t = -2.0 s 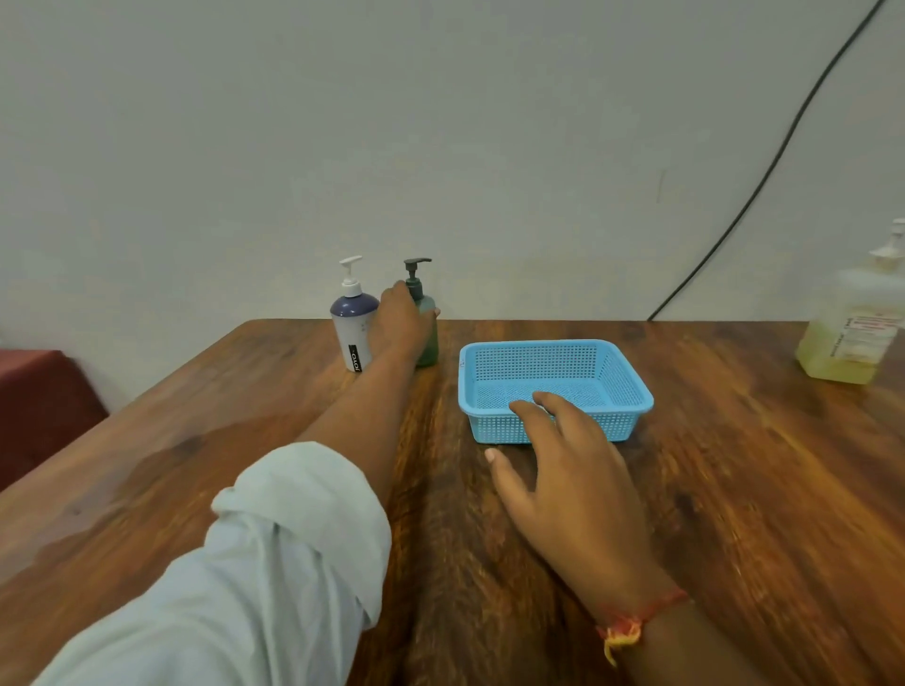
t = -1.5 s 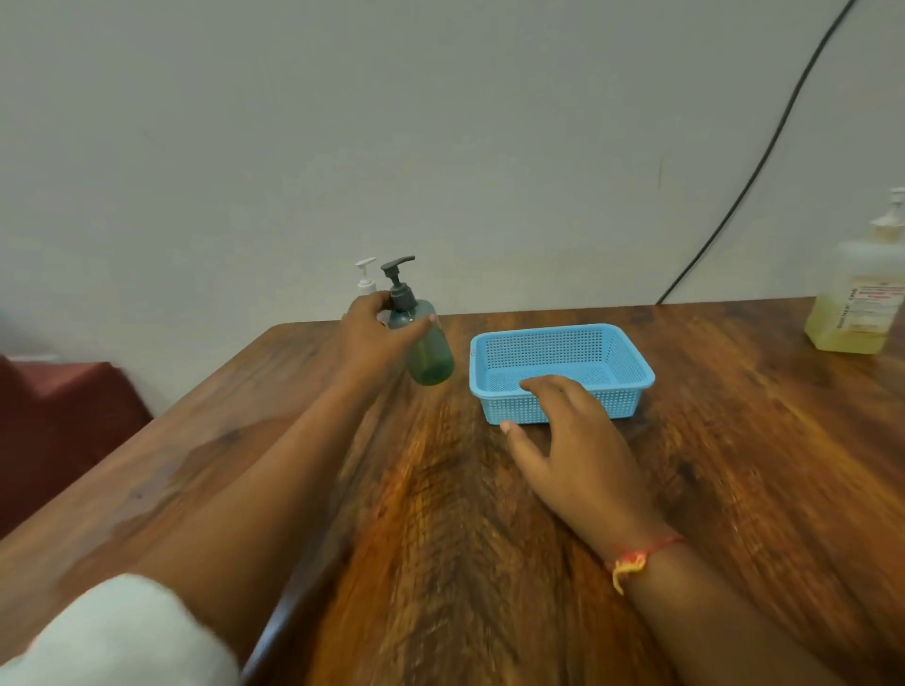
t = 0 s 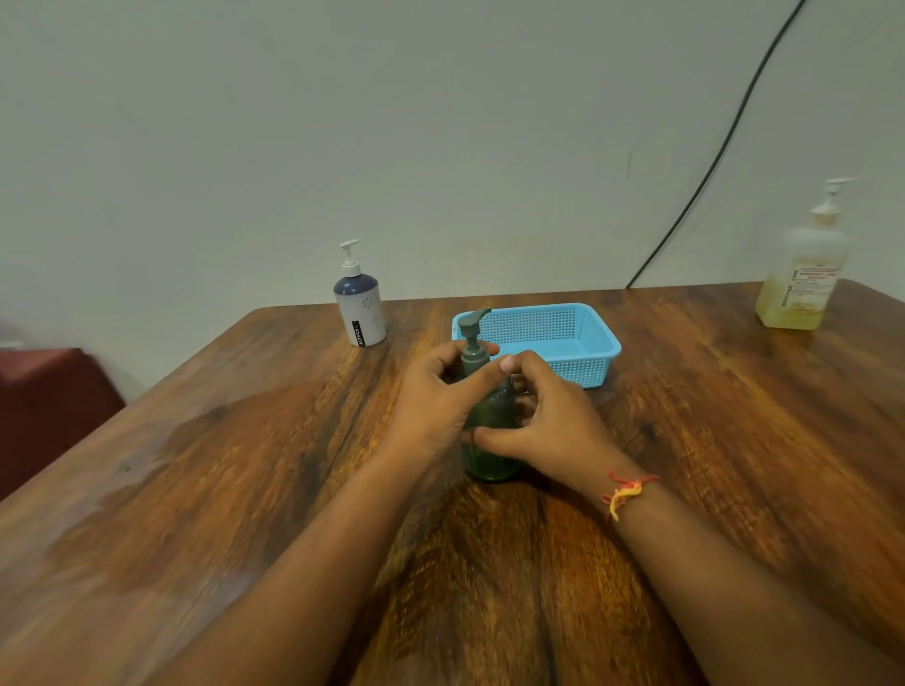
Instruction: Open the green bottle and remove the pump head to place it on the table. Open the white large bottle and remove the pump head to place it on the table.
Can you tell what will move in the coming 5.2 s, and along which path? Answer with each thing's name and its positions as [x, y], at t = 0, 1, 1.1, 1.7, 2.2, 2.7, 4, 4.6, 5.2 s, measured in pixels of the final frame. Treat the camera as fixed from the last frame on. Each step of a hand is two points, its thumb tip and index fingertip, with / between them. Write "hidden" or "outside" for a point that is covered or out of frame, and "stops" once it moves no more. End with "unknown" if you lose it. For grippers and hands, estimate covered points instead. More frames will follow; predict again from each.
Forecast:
dark green pump head with yellow tube: [474, 356] [480, 355] [475, 352] [436, 314] [330, 280] [409, 390] hidden [415, 406] [415, 406]
left hand: [501, 363]/[493, 348] [475, 369]/[471, 351] [482, 370]/[475, 342] [453, 325]/[443, 311] [329, 275]/[335, 279] [422, 380]/[412, 389] [462, 301]/[449, 277] [805, 339]/[763, 327] [857, 309]/[786, 295]
right hand: [467, 434]/[493, 371] [464, 434]/[494, 375] [463, 436]/[493, 374] [460, 439]/[489, 372] [457, 441]/[481, 368] [468, 433]/[495, 363] [566, 311]/[591, 281] [827, 330]/[861, 326] [891, 329]/outside

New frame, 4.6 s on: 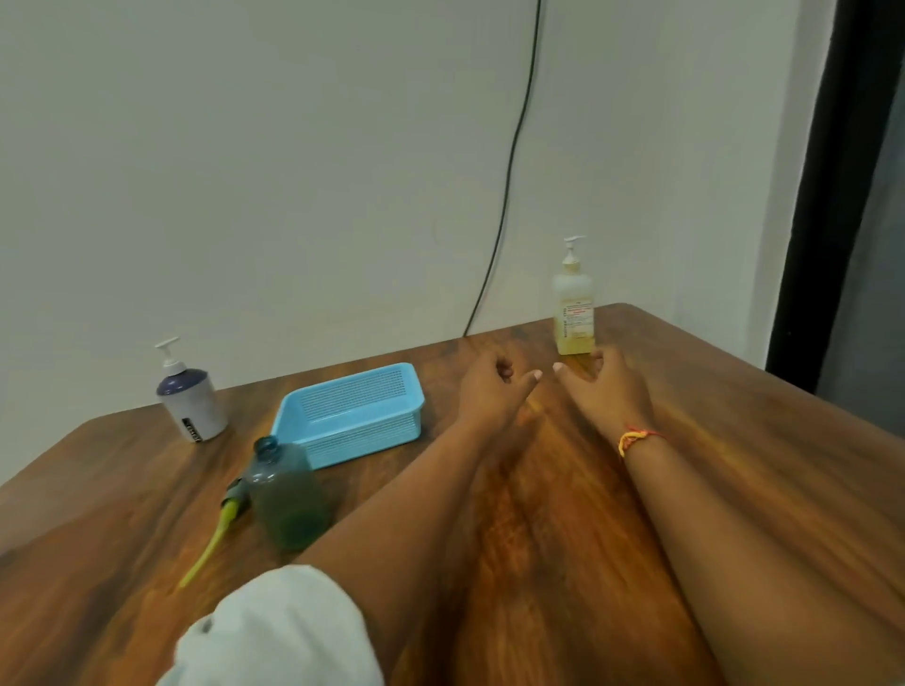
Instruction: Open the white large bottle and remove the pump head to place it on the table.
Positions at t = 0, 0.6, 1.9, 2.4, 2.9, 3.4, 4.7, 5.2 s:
large white bottle: [574, 311] [573, 305] [445, 461] [373, 492] [381, 494] [376, 500] stops
white pump head with tube: [571, 263] [571, 265] [427, 386] [348, 410] [343, 423] [339, 428] stops
left hand: [543, 372]/[519, 365] [606, 333]/[563, 328] [458, 506]/[430, 450] [336, 491]/[334, 433] [342, 434]/[353, 407] [348, 438]/[344, 417] stops
right hand: [557, 362]/[589, 351] [607, 351]/[628, 346] [432, 487]/[410, 422] [331, 511]/[356, 433] [346, 507]/[363, 429] [342, 511]/[365, 429] [338, 518]/[362, 437] [333, 521]/[360, 437]

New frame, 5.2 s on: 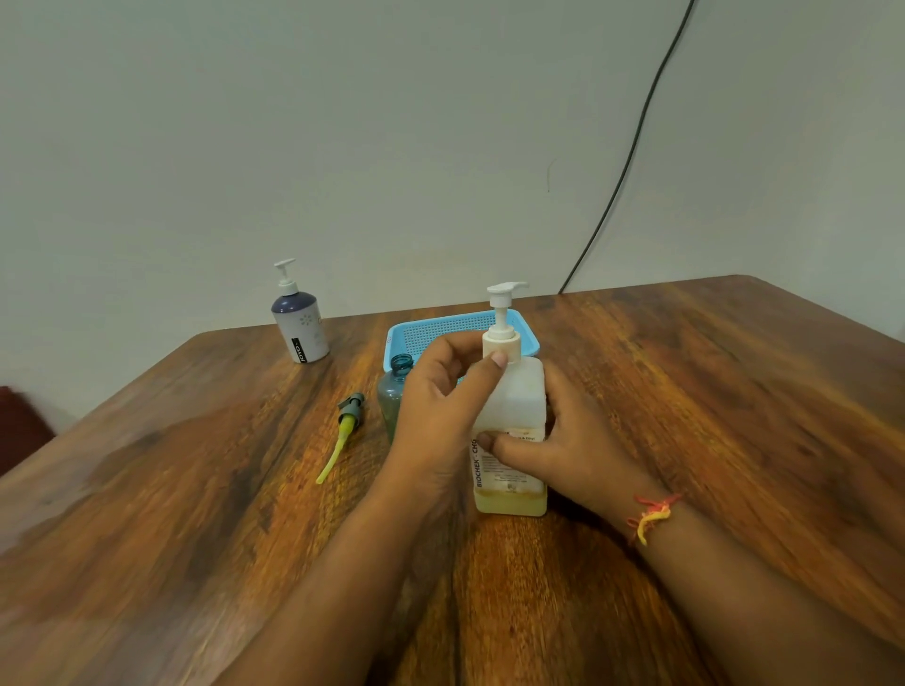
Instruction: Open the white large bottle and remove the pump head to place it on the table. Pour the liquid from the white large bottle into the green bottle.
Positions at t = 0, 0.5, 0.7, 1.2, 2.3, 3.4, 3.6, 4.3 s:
green bottle: [390, 403] [390, 403] [390, 403] [390, 403] [390, 403] [410, 408] [417, 403] [441, 399]
large white bottle: [511, 431] [511, 430] [513, 431] [508, 431] [563, 395] [550, 383] [543, 379] [530, 375]
white pump head with tube: [501, 344] [500, 341] [495, 335] [459, 248] [470, 395] [492, 456] stops
left hand: [505, 354]/[494, 337] [516, 355]/[497, 322] [523, 345]/[493, 321] [476, 243]/[466, 236] [481, 405]/[466, 385] [443, 406]/[372, 367] [451, 410]/[393, 358] [465, 415]/[418, 345]
right hand: [479, 441]/[501, 365] [481, 439]/[504, 361] [481, 442]/[505, 363] [479, 438]/[507, 362] [528, 387]/[567, 333] [514, 402]/[560, 328] [510, 409]/[549, 330] [518, 413]/[537, 323]

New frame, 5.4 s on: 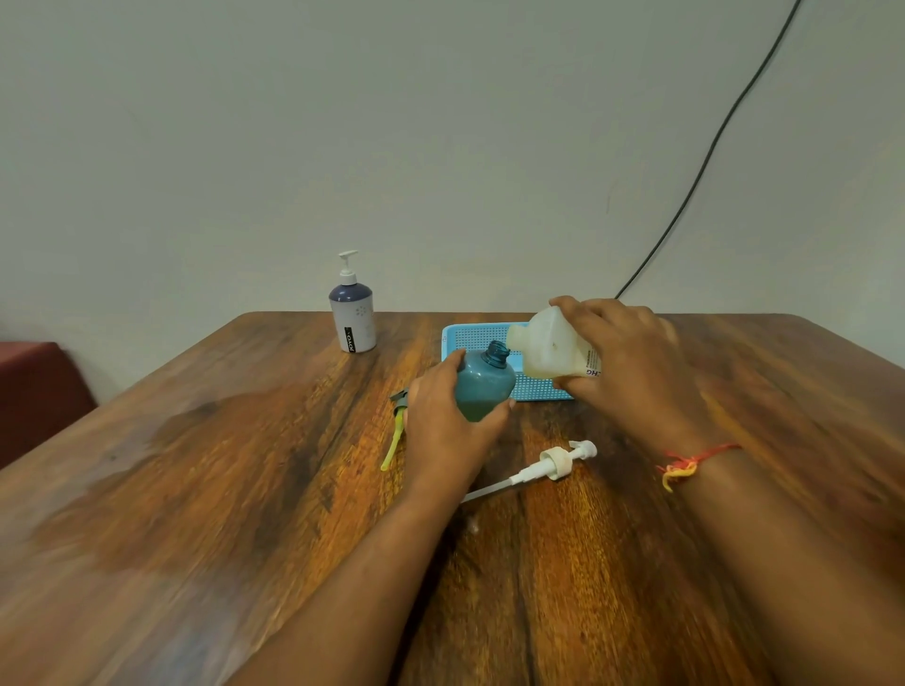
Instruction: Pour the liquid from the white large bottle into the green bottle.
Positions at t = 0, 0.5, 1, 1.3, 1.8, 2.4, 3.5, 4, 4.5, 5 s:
right hand: [558, 379]/[564, 297] [567, 373]/[567, 293] [570, 368]/[565, 291] [573, 367]/[565, 290] [570, 366]/[564, 289] [573, 364]/[563, 290] [576, 361]/[560, 289] stops

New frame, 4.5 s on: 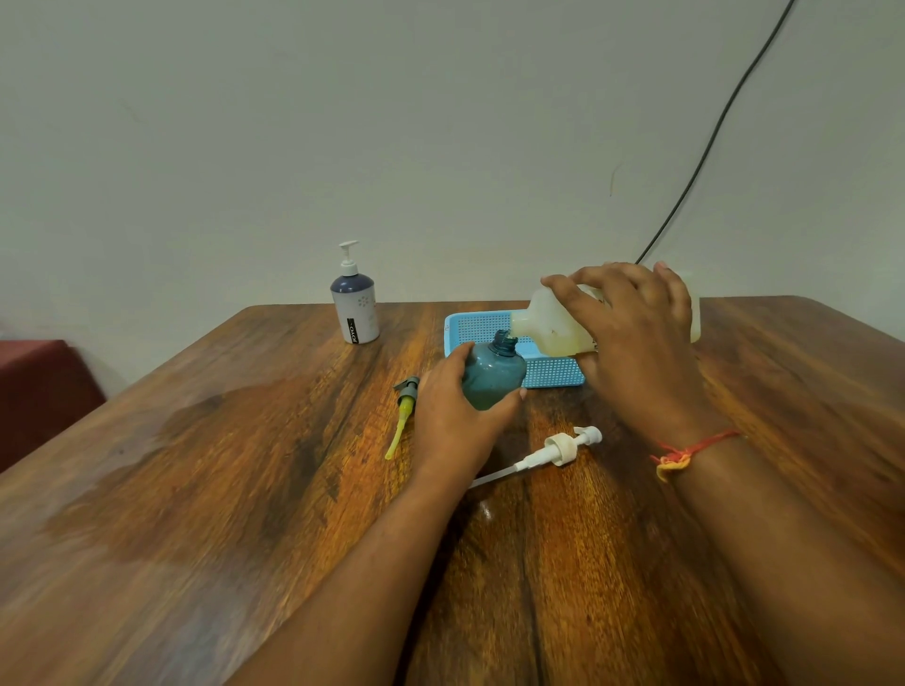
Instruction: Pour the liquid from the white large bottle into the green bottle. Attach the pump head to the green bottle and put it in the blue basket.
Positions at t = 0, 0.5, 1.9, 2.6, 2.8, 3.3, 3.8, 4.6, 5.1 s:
green bottle: [492, 375] [493, 375] [492, 375] [493, 375] [492, 375] [487, 378] [455, 382] [467, 396] [467, 396]
large white bottle: [577, 324] [576, 323] [576, 323] [575, 323] [575, 323] [564, 333] [559, 369] [563, 372] [566, 361]
left hand: [523, 389]/[471, 341] [522, 389]/[470, 339] [524, 389]/[472, 342] [523, 389]/[469, 341] [522, 389]/[469, 340] [517, 382]/[471, 340] [479, 368]/[435, 341] [479, 358]/[438, 346] [414, 401]/[395, 395]
right hand: [584, 343]/[559, 270] [585, 342]/[557, 269] [584, 341]/[555, 269] [582, 343]/[553, 269] [582, 342]/[553, 271] [550, 362]/[561, 283] [536, 364]/[580, 318] [547, 355]/[604, 313] [502, 390]/[515, 359]

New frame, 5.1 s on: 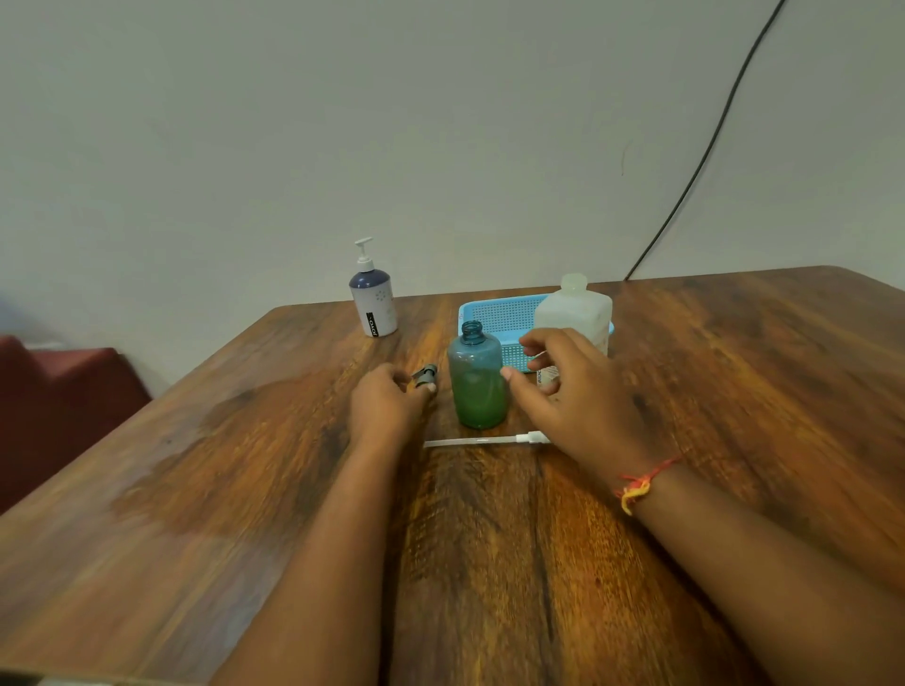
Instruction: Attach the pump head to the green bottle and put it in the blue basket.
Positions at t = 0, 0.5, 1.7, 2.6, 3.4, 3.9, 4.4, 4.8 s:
green bottle: [477, 378] [477, 378] [475, 386] [485, 394] stops
dark green pump head with yellow tube: [423, 378] [398, 332] [444, 284] [472, 327] [479, 338] stops
left hand: [430, 386]/[412, 382] [396, 358]/[398, 350] [451, 318]/[455, 306] [485, 335]/[474, 315] [473, 340]/[487, 321] [486, 342]/[463, 302] [492, 342]/[449, 300] [487, 345]/[455, 308]
right hand: [509, 369]/[522, 340] [478, 385]/[502, 323] [461, 406]/[481, 333] [470, 410]/[486, 335] stops

